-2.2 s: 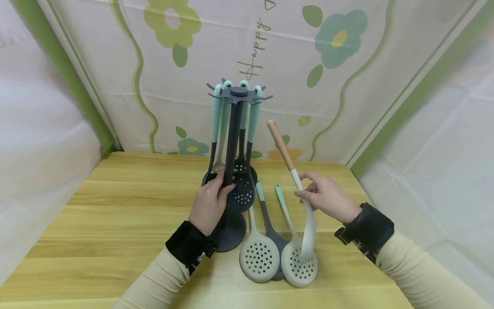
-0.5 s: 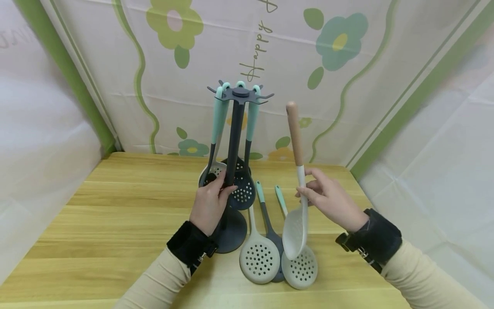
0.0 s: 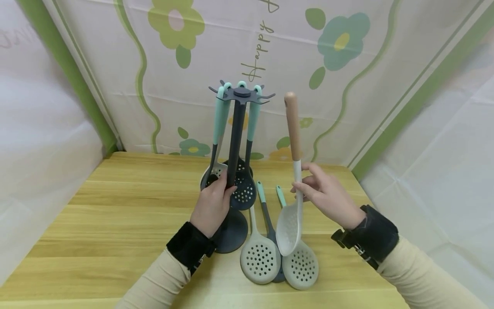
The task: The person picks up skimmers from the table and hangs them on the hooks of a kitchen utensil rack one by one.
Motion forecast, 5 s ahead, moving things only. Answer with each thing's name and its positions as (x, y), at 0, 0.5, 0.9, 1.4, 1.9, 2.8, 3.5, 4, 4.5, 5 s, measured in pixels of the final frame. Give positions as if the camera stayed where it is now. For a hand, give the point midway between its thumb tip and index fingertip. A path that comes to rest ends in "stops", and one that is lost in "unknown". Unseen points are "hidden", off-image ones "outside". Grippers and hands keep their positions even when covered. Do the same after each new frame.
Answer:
white skimmer with wooden handle: (298, 174) (294, 169) (292, 166) (289, 163) (286, 162) (273, 162) (270, 160) (265, 157) (263, 156) (262, 155)
right hand: (295, 179) (291, 175) (289, 172) (286, 171) (283, 170) (270, 170) (267, 167) (262, 166) (257, 165) (257, 165)

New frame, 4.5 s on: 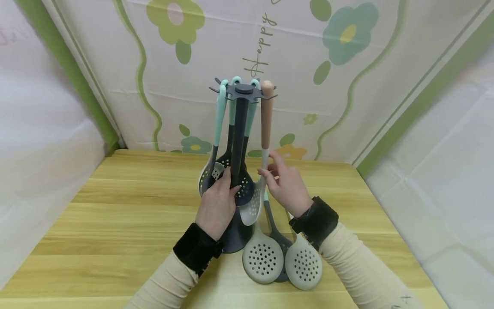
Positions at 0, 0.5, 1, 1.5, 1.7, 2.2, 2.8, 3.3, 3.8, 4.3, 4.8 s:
right hand: (260, 164) (260, 164) (259, 163) (259, 162) (259, 162) (260, 164) (265, 166) (276, 176) (281, 183) (285, 188) (287, 194)

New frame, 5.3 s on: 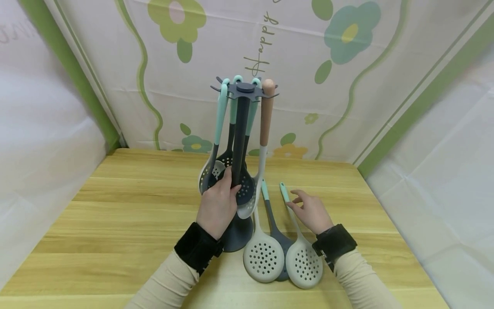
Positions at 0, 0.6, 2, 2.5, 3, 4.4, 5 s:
white skimmer with mint handle: (299, 235) (299, 235) (299, 235) (299, 236) (302, 230) (304, 216) (296, 208)
left hand: (236, 178) (236, 178) (236, 178) (235, 178) (235, 177) (238, 167) (236, 165)
right hand: (290, 199) (292, 207) (292, 224) (293, 224) (295, 215) (296, 204) (296, 200)

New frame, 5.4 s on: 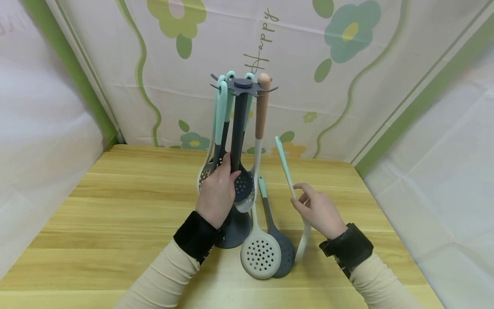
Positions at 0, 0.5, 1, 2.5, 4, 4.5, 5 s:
white skimmer with mint handle: (296, 201) (297, 198) (297, 193) (296, 183) (288, 173) (284, 170) (281, 169)
right hand: (294, 196) (295, 194) (295, 192) (295, 185) (285, 178) (282, 176) (279, 175)

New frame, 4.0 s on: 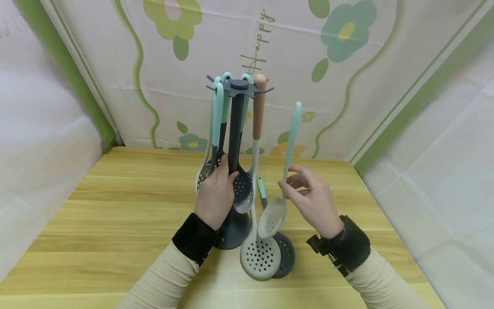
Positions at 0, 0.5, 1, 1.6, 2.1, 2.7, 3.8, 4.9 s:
white skimmer with mint handle: (286, 173) (282, 171) (278, 169) (276, 165) (274, 160) (274, 159) (263, 157) (261, 155)
right hand: (283, 179) (279, 177) (277, 175) (275, 173) (274, 169) (274, 169) (262, 166) (256, 165)

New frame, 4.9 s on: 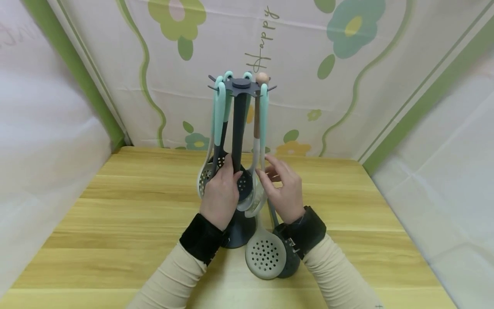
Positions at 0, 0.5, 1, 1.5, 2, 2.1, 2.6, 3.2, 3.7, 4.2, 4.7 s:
right hand: (260, 165) (258, 163) (261, 173) (270, 183) (276, 185) (276, 186) (275, 190) (274, 196) (272, 201) (269, 210) (271, 203)

